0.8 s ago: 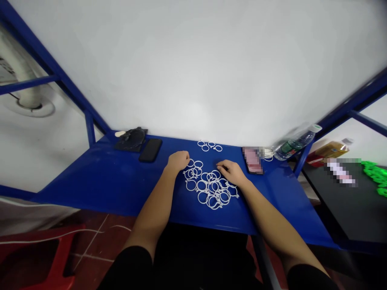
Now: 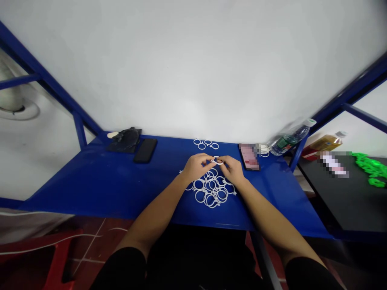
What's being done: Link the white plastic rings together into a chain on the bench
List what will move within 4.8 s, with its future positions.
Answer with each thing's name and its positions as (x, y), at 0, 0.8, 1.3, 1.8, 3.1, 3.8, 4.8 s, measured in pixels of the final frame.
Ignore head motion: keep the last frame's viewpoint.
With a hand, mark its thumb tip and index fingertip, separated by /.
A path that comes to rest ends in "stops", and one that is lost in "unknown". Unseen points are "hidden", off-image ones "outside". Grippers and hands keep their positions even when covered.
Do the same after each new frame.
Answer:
white plastic ring: (218, 160) (213, 159) (209, 150) stops
white plastic ring: hidden hidden hidden (197, 163) (212, 164) (185, 149) (195, 147)
left hand: (215, 162)/(214, 159) (204, 157)/(205, 150) (208, 166)/(208, 164) (197, 164)/(195, 161) (213, 163)/(215, 161) (189, 150)/(185, 147) (206, 162)/(206, 158)
right hand: (219, 162)/(215, 160) (216, 161)/(216, 152) (214, 162)/(211, 155) (213, 166)/(210, 163) (216, 165)/(210, 162) (218, 162)/(213, 160) (214, 172)/(207, 171)

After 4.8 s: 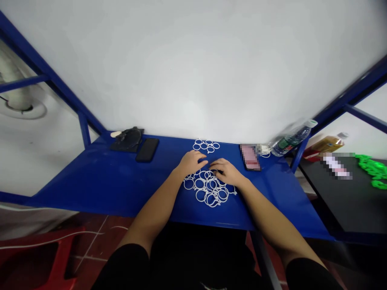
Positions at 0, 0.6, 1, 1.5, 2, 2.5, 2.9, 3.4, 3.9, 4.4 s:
white plastic ring: hidden (215, 171) (216, 165) (213, 162) stops
left hand: (207, 161)/(207, 158) (213, 174)/(215, 161) (212, 169)/(213, 163) (209, 164)/(211, 160) (210, 159)/(210, 160) (210, 162)/(211, 161) (210, 160)/(209, 160) (211, 162)/(210, 161) (212, 162)/(211, 163) (212, 163)/(212, 164)
right hand: (215, 172)/(208, 170) (216, 168)/(218, 168) (221, 166)/(222, 168) (215, 167)/(215, 168) (218, 163)/(215, 165) (215, 166)/(211, 167) (217, 165)/(212, 165) (216, 167)/(213, 167) stops

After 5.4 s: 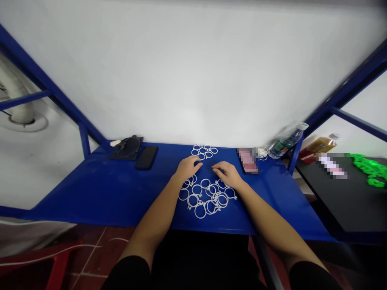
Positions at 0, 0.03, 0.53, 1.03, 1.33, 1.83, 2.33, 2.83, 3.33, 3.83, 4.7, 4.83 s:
white plastic ring: hidden hidden (211, 173) (212, 165) (212, 165) (219, 162) (218, 155) (218, 156) (223, 158) (220, 149) stops
white plastic ring: hidden hidden hidden (211, 181) (211, 181) (211, 181) (211, 181) (211, 180) (208, 177) (209, 177) (211, 168) (215, 166)
left hand: (201, 163)/(201, 161) (201, 163)/(201, 161) (206, 169)/(207, 167) (213, 170)/(214, 167) (209, 166)/(212, 166) (210, 169)/(212, 165) (215, 183)/(215, 177) (211, 178)/(213, 174) (206, 173)/(208, 173) (213, 181)/(211, 174) (213, 165)/(212, 164) (215, 169)/(215, 166)
right hand: (213, 170)/(210, 170) (212, 172)/(209, 171) (209, 181)/(210, 175) (214, 170)/(210, 169) (213, 170)/(211, 174) (219, 164)/(218, 160) (219, 165)/(218, 159) (217, 163)/(217, 157) (222, 162)/(222, 159) (219, 163)/(219, 158) (214, 170)/(211, 165) (217, 168)/(214, 164)

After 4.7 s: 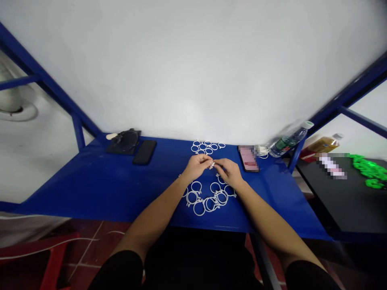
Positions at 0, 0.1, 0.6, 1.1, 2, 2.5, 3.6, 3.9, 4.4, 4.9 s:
white plastic ring: (212, 164) (216, 163) (211, 166) (193, 153) (186, 145) stops
white plastic ring: hidden hidden hidden hidden hidden (220, 173) (213, 163) (215, 162) (216, 159) (217, 152)
left hand: (214, 161)/(212, 161) (216, 165)/(216, 162) (212, 163)/(213, 165) (193, 151)/(193, 153) (198, 167)/(193, 166) (200, 168)/(198, 169) (213, 164)/(212, 165) (211, 162)/(213, 162) (211, 171)/(211, 170) (211, 172)/(211, 170)
right hand: (215, 166)/(212, 162) (218, 164)/(214, 161) (217, 165)/(212, 161) (218, 164)/(214, 159) (210, 178)/(208, 172) (223, 173)/(218, 173) (216, 165)/(213, 165) (217, 163)/(214, 162) stops

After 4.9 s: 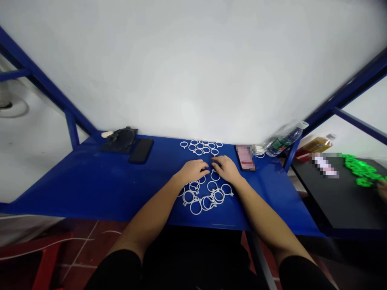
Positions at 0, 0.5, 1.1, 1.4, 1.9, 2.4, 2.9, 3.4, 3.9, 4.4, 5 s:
white plastic ring: (215, 176) (214, 169) (209, 163) (209, 161) (214, 158) (209, 156) stops
white plastic ring: (201, 180) (201, 180) (201, 180) (201, 180) (201, 180) (202, 174) (204, 159) (210, 164) (208, 163) (197, 157) (205, 163)
left hand: (208, 172)/(208, 169) (210, 170)/(211, 164) (209, 166)/(208, 168) (212, 167)/(210, 168) (207, 163)/(206, 163) (202, 168)/(201, 170) (201, 159)/(204, 154) (211, 165)/(211, 165) (206, 162)/(206, 165) (200, 163)/(200, 157) (202, 167)/(203, 162)
right hand: (213, 164)/(210, 160) (214, 165)/(214, 164) (211, 167)/(208, 164) (214, 165)/(209, 163) (220, 160)/(213, 155) (213, 164)/(210, 160) (206, 172)/(204, 164) (214, 164)/(211, 164) (212, 163)/(208, 159) (209, 168)/(206, 159) (209, 168)/(205, 161)

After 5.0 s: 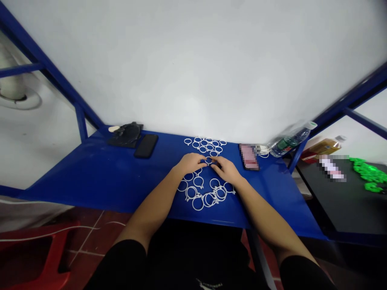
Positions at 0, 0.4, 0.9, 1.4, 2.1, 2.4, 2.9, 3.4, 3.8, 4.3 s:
white plastic ring: (209, 160) (193, 154) (195, 150) stops
white plastic ring: (198, 170) (198, 170) (198, 170) (200, 169) (205, 164) (209, 164) (209, 163) (190, 149) (187, 148) (187, 148)
left hand: (206, 164)/(207, 160) (197, 157)/(191, 159) (197, 151)/(195, 150) (203, 162)/(200, 164) (209, 162)/(209, 162) (212, 165)/(210, 165) (211, 163)/(210, 165) (197, 156)/(195, 156) (199, 156)/(197, 153) (204, 181)/(204, 170)
right hand: (212, 165)/(209, 158) (212, 166)/(209, 159) (212, 166)/(209, 161) (211, 166)/(208, 162) (212, 165)/(210, 165) (212, 166)/(211, 167) (210, 164)/(210, 167) (210, 166)/(210, 166) (209, 169)/(207, 167) (214, 164)/(214, 156)

